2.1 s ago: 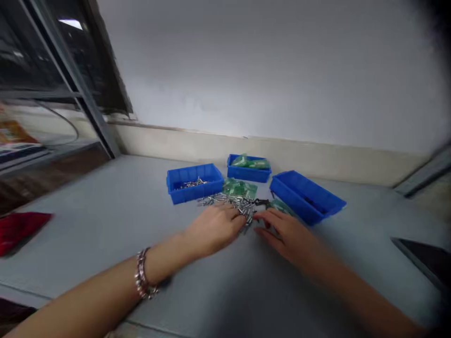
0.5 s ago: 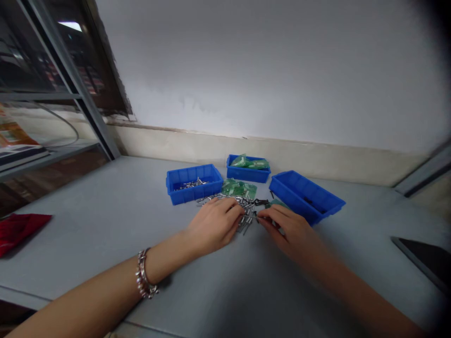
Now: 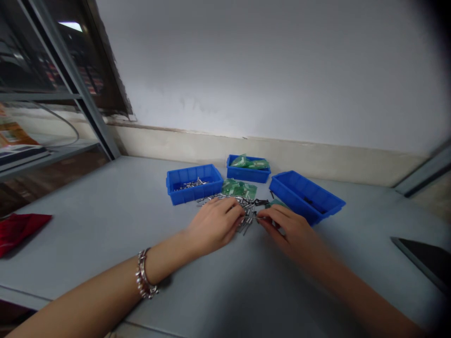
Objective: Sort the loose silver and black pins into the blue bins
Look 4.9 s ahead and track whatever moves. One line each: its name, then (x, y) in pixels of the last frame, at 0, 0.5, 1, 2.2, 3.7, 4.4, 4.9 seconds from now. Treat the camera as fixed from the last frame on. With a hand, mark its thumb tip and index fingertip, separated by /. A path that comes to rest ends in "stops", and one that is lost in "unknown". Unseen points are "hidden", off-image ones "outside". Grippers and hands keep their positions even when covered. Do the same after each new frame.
right hand: (263, 220)/(256, 220) (265, 217)/(260, 218) (267, 217)/(259, 218) (265, 220)/(258, 219) (260, 223)/(255, 227) (261, 224)/(258, 229) (259, 227)/(256, 230)

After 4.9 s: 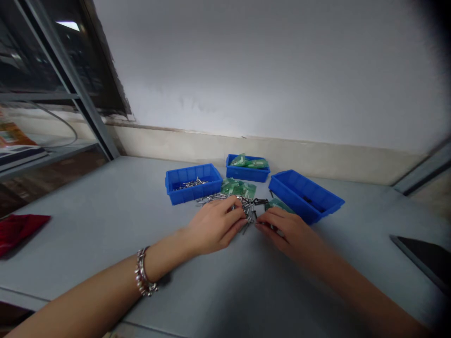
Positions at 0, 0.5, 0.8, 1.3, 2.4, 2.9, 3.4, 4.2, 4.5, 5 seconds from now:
green plastic bag of parts: (280, 205) (280, 205) (280, 205) (280, 205) (280, 205) (280, 205) (280, 205) (277, 215) stops
small bunch of silver pins: hidden hidden hidden hidden hidden hidden hidden (241, 209) (216, 178) (204, 184)
left hand: (245, 221)/(242, 223) (243, 219)/(244, 219) (243, 221)/(245, 221) (242, 221)/(242, 222) (243, 220)/(240, 221) (245, 222)/(244, 222) (244, 220)/(242, 221) (241, 212)/(242, 213) (215, 180)/(217, 179) (199, 181)/(201, 181)
right hand: (259, 225)/(255, 229) (260, 223)/(258, 227) (260, 226)/(257, 230) (261, 226)/(259, 230) (261, 223)/(258, 227) (261, 226)/(256, 230) (260, 225)/(255, 226) (265, 214)/(261, 210) (274, 212)/(275, 199) (277, 214)/(272, 209)

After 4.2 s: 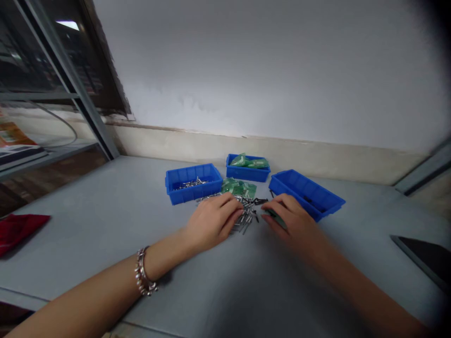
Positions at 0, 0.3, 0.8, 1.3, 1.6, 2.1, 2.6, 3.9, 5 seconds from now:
green plastic bag of parts: (278, 214) (278, 211) (277, 213) (276, 212) (275, 207) (255, 215) (254, 217) (251, 224) (251, 223)
small bunch of silver pins: (241, 208) (216, 177) (204, 183) hidden hidden hidden hidden hidden hidden
left hand: (241, 212)/(242, 212) (215, 180)/(218, 179) (200, 181)/(201, 180) (204, 182)/(205, 176) (222, 193)/(226, 187) (256, 230)/(253, 223) (250, 224)/(243, 230) (252, 223)/(247, 232) (251, 213)/(243, 224)
right hand: (266, 213)/(261, 210) (274, 211)/(275, 198) (277, 213)/(272, 208) (284, 217)/(275, 212) (285, 210)/(281, 215) (266, 213)/(266, 215) (254, 223)/(252, 224) (254, 231)/(254, 233) (265, 222)/(256, 217)

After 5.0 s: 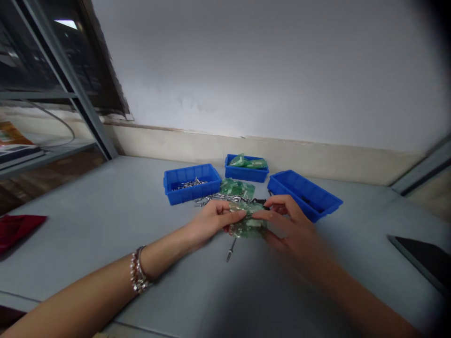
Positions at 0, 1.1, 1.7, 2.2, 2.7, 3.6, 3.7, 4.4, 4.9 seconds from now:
green plastic bag of parts: (248, 223) (248, 222) (263, 201) (239, 157) stops
left hand: (249, 213)/(241, 224) (251, 222)/(242, 229) (245, 220)/(242, 220) (242, 220)/(243, 219) (240, 222)/(241, 220) (238, 223)/(241, 222) (238, 224)/(241, 222) (238, 226)/(241, 224) (241, 226)/(244, 224)
right hand: (263, 221)/(254, 217) (254, 221)/(268, 236) (266, 202)/(278, 219) (241, 158)/(239, 160) (243, 159)/(246, 152) (237, 162)/(238, 163) (239, 162)/(237, 161) (253, 204)/(251, 193) (266, 210)/(261, 198)

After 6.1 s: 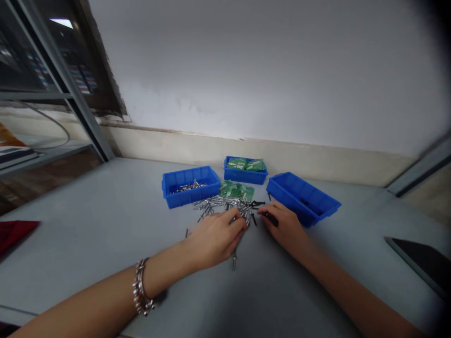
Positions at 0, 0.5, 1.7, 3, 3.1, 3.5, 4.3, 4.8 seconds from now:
left hand: (241, 233)/(244, 232) (240, 232)/(245, 230) (246, 231)/(244, 232) (246, 228)/(249, 223) stops
right hand: (266, 214)/(257, 215) (267, 212)/(258, 213) (253, 224)/(252, 219) (258, 226)/(254, 224) (259, 226)/(254, 223) (258, 226)/(253, 220) (260, 228)/(253, 225) (260, 226)/(255, 225)

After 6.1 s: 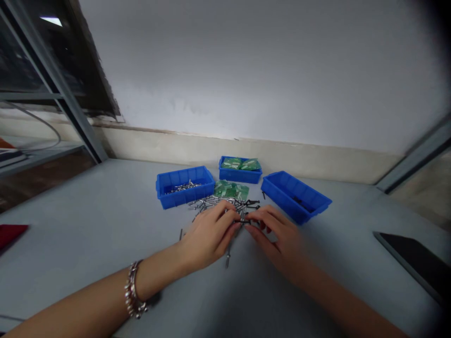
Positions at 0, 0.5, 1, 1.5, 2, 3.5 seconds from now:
black pin: (249, 222) (249, 222) (259, 219) (297, 197) hidden hidden
left hand: (236, 224)/(240, 223) (237, 223)/(241, 225) (236, 220)/(240, 212) (235, 224)/(241, 217) (235, 225)/(241, 219) (234, 227)/(240, 223)
right hand: (250, 225)/(245, 220) (251, 225)/(245, 220) (257, 220)/(251, 217) (292, 196)/(291, 197) (298, 199)/(297, 200) (254, 223)/(245, 219)

